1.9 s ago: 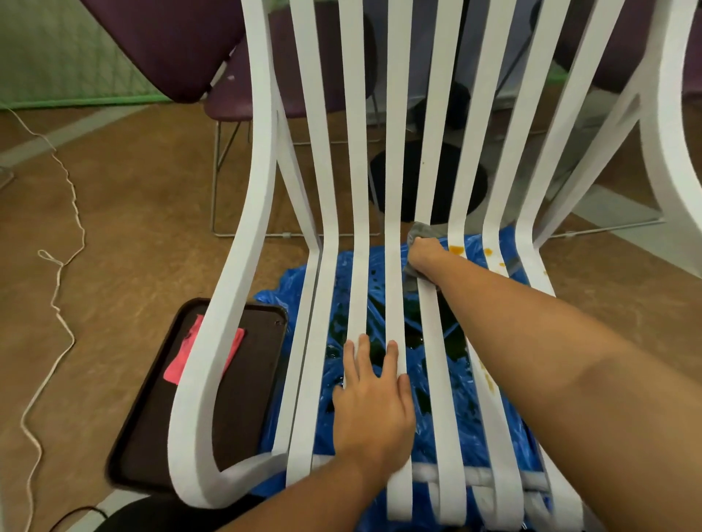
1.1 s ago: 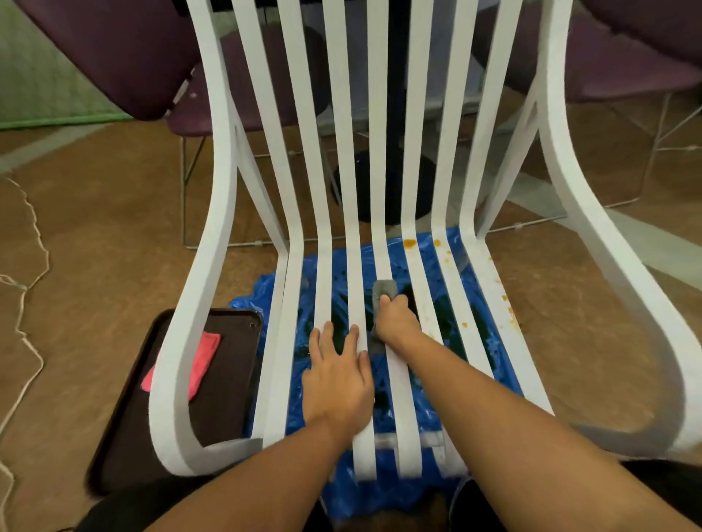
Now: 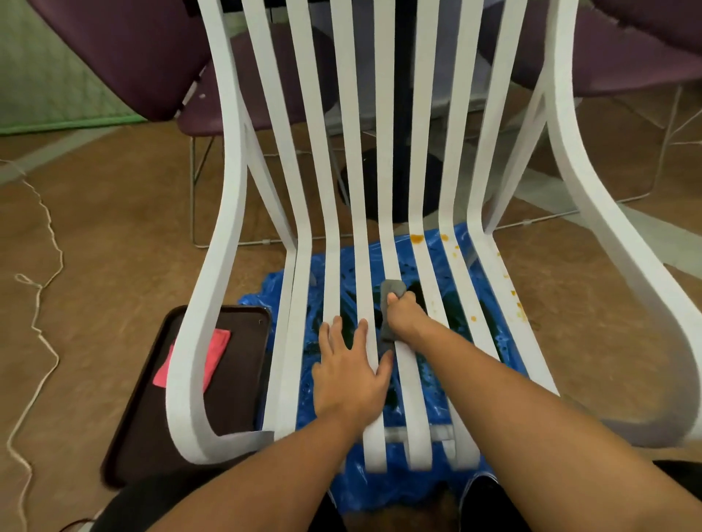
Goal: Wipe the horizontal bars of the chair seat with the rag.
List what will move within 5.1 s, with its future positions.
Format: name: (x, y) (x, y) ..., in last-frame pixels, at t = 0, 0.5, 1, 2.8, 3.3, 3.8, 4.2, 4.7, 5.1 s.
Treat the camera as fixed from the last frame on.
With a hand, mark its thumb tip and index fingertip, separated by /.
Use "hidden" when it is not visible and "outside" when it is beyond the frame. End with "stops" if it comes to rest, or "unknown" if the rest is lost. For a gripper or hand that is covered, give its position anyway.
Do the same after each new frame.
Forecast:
gray rag: (392, 292) (388, 257) (384, 227) hidden hidden (386, 261) (396, 322) (394, 302) (389, 268)
left hand: (389, 348)/(362, 316) (385, 348)/(362, 315) (384, 347)/(364, 315) (365, 348)/(358, 320) (371, 343)/(360, 320) (371, 344)/(360, 319) (368, 344)/(360, 322) (371, 346)/(359, 321) (383, 346)/(359, 319)

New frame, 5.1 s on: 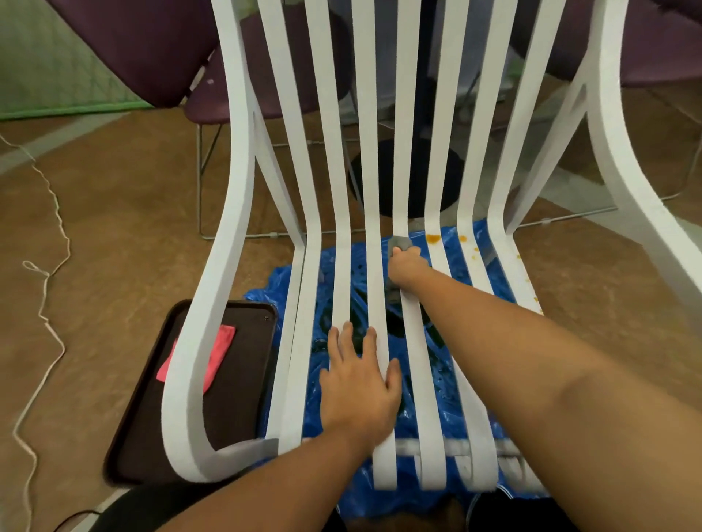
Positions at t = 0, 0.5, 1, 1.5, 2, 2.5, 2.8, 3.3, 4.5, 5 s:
gray rag: (403, 270) (398, 231) (405, 302) (416, 339) (439, 338) (461, 383) (467, 375) (450, 316) (445, 301) (437, 260)
left hand: (396, 355)/(370, 325) (391, 354)/(370, 324) (380, 352)/(370, 328) (382, 354)/(371, 330) (382, 354)/(371, 331) (384, 356)/(372, 331) (384, 355)/(372, 331) (383, 354)/(371, 332) (420, 332)/(377, 300) (419, 331)/(377, 293)

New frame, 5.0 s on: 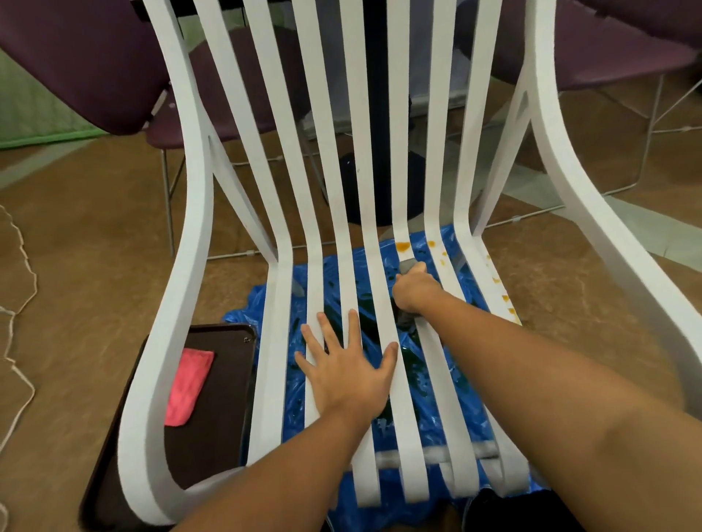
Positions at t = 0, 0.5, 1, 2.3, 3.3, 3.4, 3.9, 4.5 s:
gray rag: (408, 268) (402, 244) (400, 238) (422, 325) (407, 256) (403, 250) (400, 234) (408, 267)
right hand: (402, 278)/(416, 272) (395, 254)/(409, 251) (393, 248)/(410, 245) (428, 325)/(434, 343) (402, 254)/(414, 269) (397, 249)/(411, 262) (395, 239)/(408, 245) (401, 277)/(416, 282)

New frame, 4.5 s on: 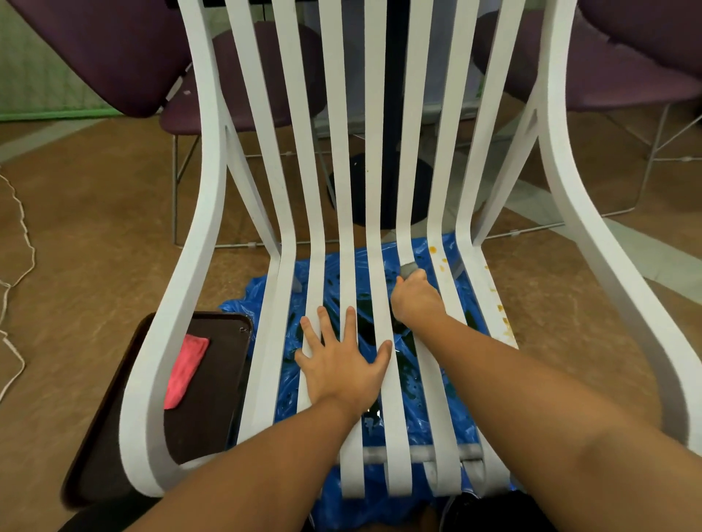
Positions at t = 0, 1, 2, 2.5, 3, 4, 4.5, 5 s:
gray rag: (408, 270) (408, 265) (408, 266) (419, 322) (413, 287) (406, 227) (406, 242) (415, 299)
right hand: (401, 278)/(415, 285) (400, 272)/(416, 277) (403, 273)/(414, 280) (413, 330)/(425, 338) (407, 292)/(421, 299) (404, 231)/(418, 232) (404, 256)/(414, 251) (408, 309)/(427, 310)

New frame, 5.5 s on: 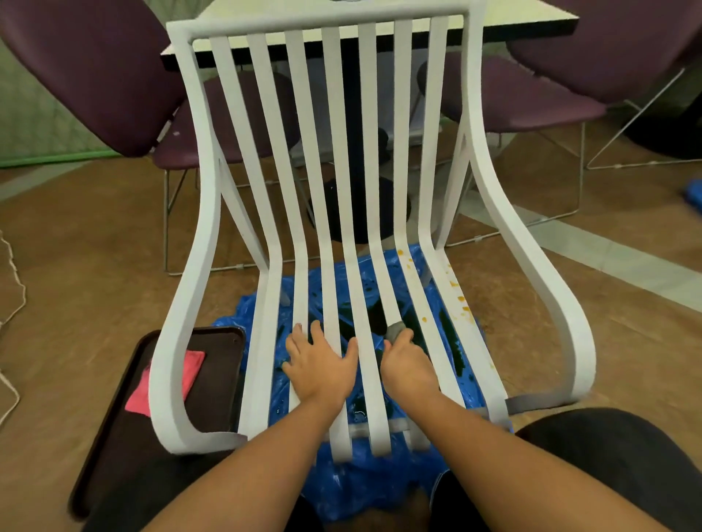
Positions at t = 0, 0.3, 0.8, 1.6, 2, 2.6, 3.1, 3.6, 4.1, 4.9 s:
gray rag: (395, 331) (398, 342) (398, 343) (382, 279) (376, 250) (388, 301) (402, 356) (414, 347) (444, 341) hidden
left hand: (353, 340)/(318, 324) (371, 361)/(327, 339) (370, 361)/(325, 338) (371, 359)/(356, 327) stops
right hand: (388, 341)/(406, 339) (392, 350)/(407, 352) (393, 352)/(409, 353) (379, 289)/(393, 284) (374, 264)/(387, 255) (385, 316)/(395, 307) (401, 363)/(411, 366) (420, 364)/(423, 355) (451, 332)/(451, 332) (450, 362)/(460, 343)

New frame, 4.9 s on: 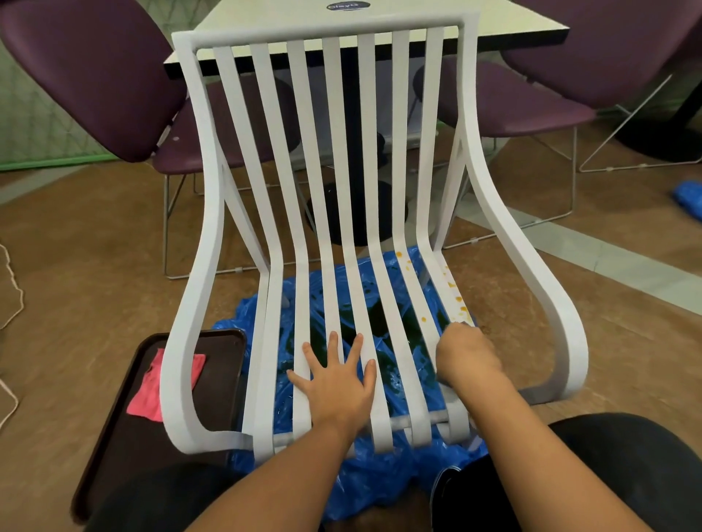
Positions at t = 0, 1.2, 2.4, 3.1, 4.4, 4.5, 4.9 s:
gray rag: hidden (430, 343) (413, 290) (408, 275) (409, 276) (412, 285) (419, 305)
left hand: (370, 359)/(357, 330) (376, 348)/(364, 341) (379, 341)/(362, 315) stops
right hand: (449, 361)/(458, 343) (437, 339)/(440, 352) (412, 291)/(422, 297) (406, 279)/(417, 283) (406, 280)/(417, 285) (410, 289)/(420, 294) (417, 310)/(427, 316)

